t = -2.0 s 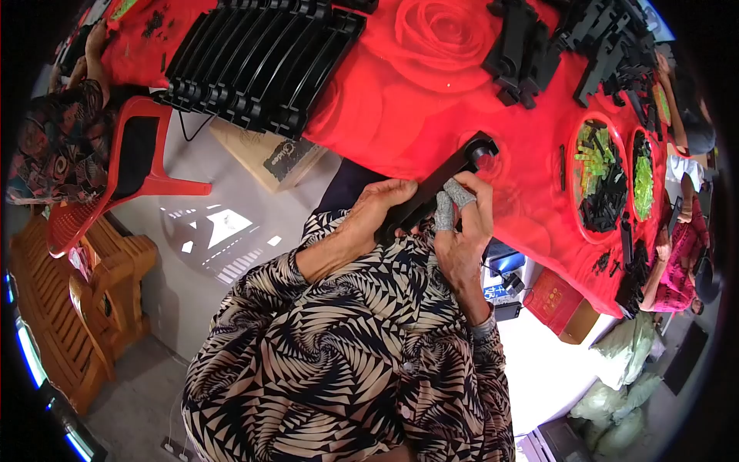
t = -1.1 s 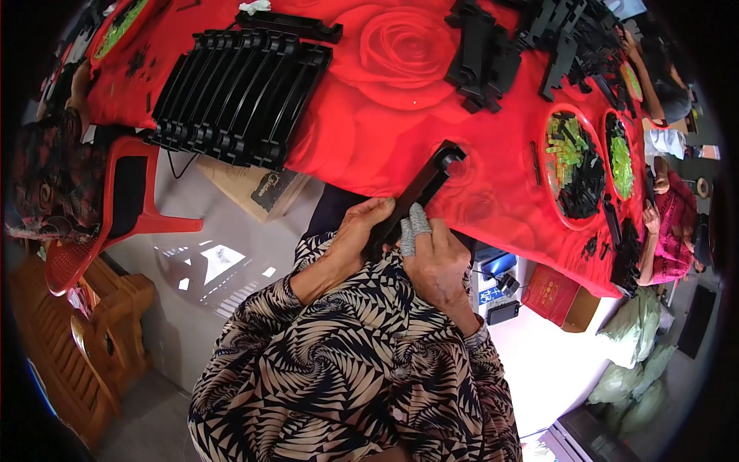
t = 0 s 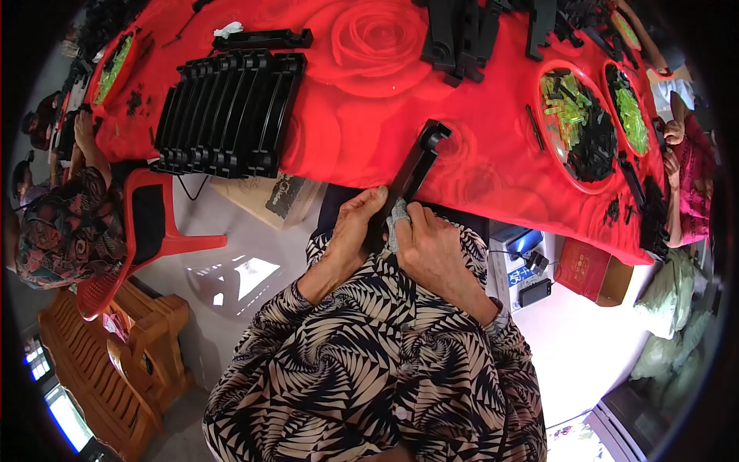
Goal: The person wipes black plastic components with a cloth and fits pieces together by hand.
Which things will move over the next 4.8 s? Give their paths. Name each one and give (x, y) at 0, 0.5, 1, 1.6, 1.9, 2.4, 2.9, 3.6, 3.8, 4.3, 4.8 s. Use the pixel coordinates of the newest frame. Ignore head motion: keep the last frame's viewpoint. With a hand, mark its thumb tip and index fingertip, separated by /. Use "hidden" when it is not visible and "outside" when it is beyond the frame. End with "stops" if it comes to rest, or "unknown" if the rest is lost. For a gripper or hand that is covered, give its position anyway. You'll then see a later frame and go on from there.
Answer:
long black plastic housing: (408, 182) (406, 183) (397, 209) (395, 228) (394, 233) (395, 238) (407, 229) (409, 189) (408, 190) (403, 193) (404, 195)
left hand: (381, 188)/(390, 196) (382, 186)/(392, 196) (374, 200)/(388, 216) (381, 216)/(390, 234) (385, 223)/(395, 239) (390, 227)/(393, 245) (388, 213)/(394, 237) (395, 211)/(394, 200) (398, 210)/(394, 198) (393, 210)/(391, 205) (399, 212)/(399, 205)
right hand: (403, 238)/(408, 233) (408, 237)/(412, 231) (438, 225)/(427, 199) (412, 250)/(391, 226) (408, 257)/(387, 228) (414, 263)/(394, 232) (414, 266)/(391, 249) (438, 185)/(422, 160) (436, 184)/(426, 173) (429, 189)/(424, 180) (425, 191)/(416, 180)

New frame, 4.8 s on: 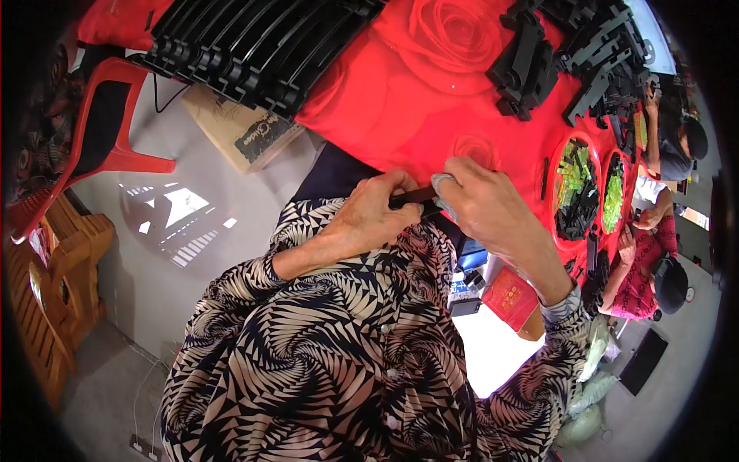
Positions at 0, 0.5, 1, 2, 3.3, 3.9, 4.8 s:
long black plastic housing: (427, 196) (446, 192) (443, 194) (439, 180) (435, 191) (434, 189) (453, 177)
left hand: (417, 212)/(411, 201) (419, 220)/(414, 205) (430, 203)/(427, 201) (408, 198)/(422, 194) (419, 192)/(429, 210) (414, 186)/(431, 211) (450, 242)/(446, 213)
right hand: (452, 202)/(449, 188) (485, 208)/(494, 197) (434, 218)/(453, 192) (395, 237)/(436, 193) (491, 233)/(504, 223) (574, 172)/(579, 161) (580, 206)/(591, 191)

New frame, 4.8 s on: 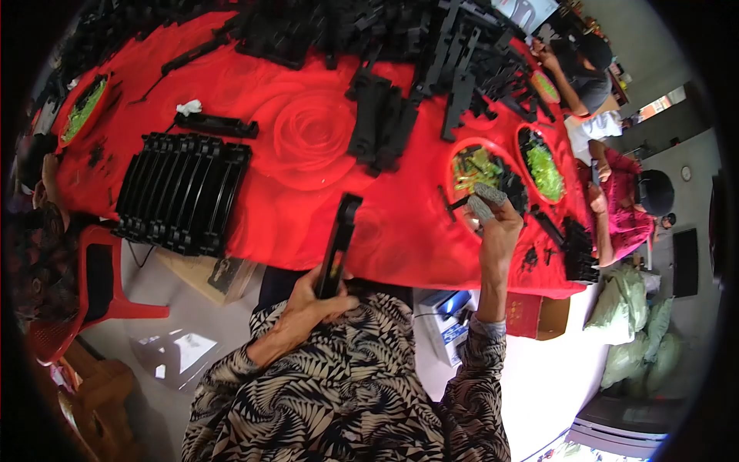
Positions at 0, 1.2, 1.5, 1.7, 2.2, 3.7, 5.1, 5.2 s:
long black plastic housing: (336, 252) (332, 225) (339, 228) (343, 231) (338, 230) (325, 290) (332, 286) (332, 286)
left hand: (353, 299)/(346, 279) (350, 277)/(337, 253) (353, 276)/(340, 262) (355, 279)/(341, 262) (353, 280)/(338, 261) (317, 280)/(332, 287) stops
right hand: (479, 206)/(482, 186) (375, 278)/(383, 247) (373, 283)/(375, 251) (374, 282)/(372, 252) (364, 285)/(370, 256) (342, 286)/(333, 255) (356, 291)/(348, 242) (354, 290)/(349, 242)

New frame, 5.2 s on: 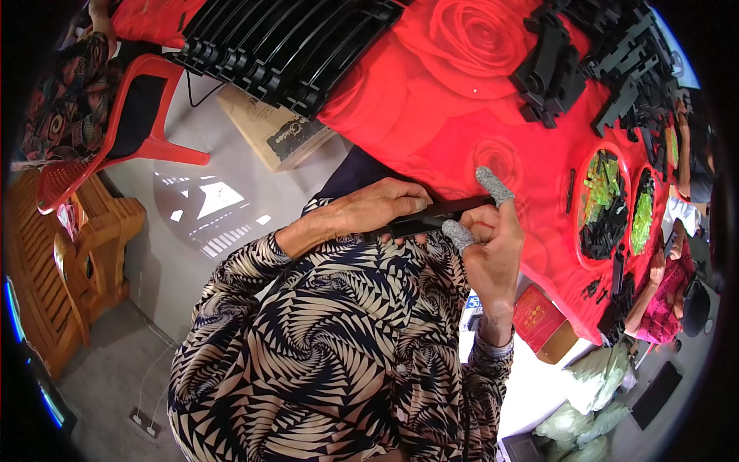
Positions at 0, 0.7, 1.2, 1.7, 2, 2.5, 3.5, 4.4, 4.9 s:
left hand: (421, 204)/(429, 211) (422, 204)/(428, 215) (426, 226)/(429, 206) (418, 221)/(416, 204) (418, 220)/(414, 205) (414, 220)/(411, 206) (398, 226)/(418, 203) stops
right hand: (459, 233)/(482, 177) (449, 233)/(475, 180) (461, 247)/(489, 185) (456, 236)/(489, 185) (457, 239)/(490, 184) (456, 225)/(495, 187) (455, 224)/(498, 192) (454, 225)/(495, 192) (454, 234)/(488, 193)

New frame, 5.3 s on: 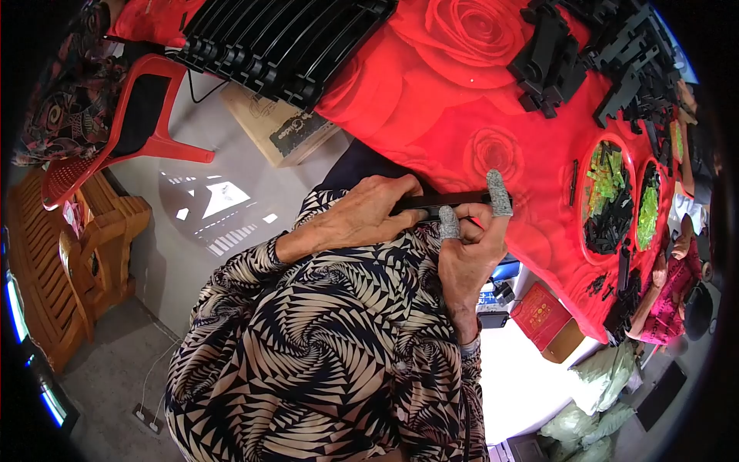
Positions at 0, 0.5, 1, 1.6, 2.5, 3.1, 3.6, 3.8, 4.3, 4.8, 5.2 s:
long black plastic housing: (443, 203) (449, 203) (450, 205) (431, 211) (432, 221) (422, 225) (422, 236) (420, 234) (453, 213) (464, 209) (474, 210)
left hand: (416, 216)/(412, 200) (421, 213)/(416, 198) (419, 212)/(416, 201) (412, 215)/(403, 201) (410, 221)/(401, 210) (411, 230)/(406, 221) (411, 244)/(402, 228) (410, 236)/(407, 224) (425, 214)/(432, 201) (440, 215)/(436, 200) (445, 212)/(444, 199)
right hand: (453, 223)/(493, 176) (452, 222)/(489, 180) (505, 218)/(531, 203) (467, 238)/(465, 202) (463, 248)/(465, 225) (453, 255)/(456, 239) (450, 266)/(441, 241) (445, 264)/(450, 249) (489, 219)/(505, 186) (490, 209)/(509, 178) (490, 210)/(514, 181)

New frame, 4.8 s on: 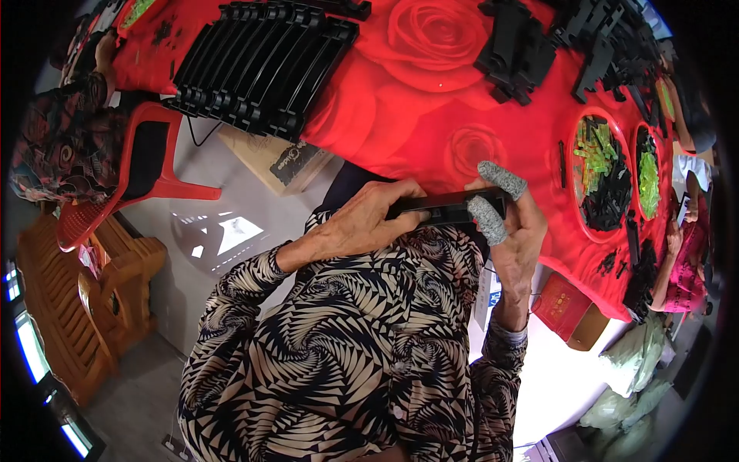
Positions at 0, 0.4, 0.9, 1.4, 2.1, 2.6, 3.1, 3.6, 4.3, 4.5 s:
long black plastic housing: (446, 208) (455, 208) (445, 205) (448, 208) (447, 207) (458, 194) (459, 195) (458, 203) (461, 209) (461, 210)
left hand: (423, 217)/(420, 204) (430, 214)/(428, 203) (431, 215)/(433, 198) (437, 218)/(437, 205) (444, 224)/(443, 192) (415, 201)/(417, 181) (414, 204)/(420, 186) (418, 215)/(423, 198) (414, 225)/(436, 202) (414, 230)/(444, 201)
right hand: (469, 204)/(483, 171) (469, 204)/(488, 172) (459, 189)/(475, 165) (466, 189)/(477, 172) (473, 182)/(480, 169) (507, 178)/(517, 160) (505, 175)/(517, 153) (495, 178)/(511, 159) stops

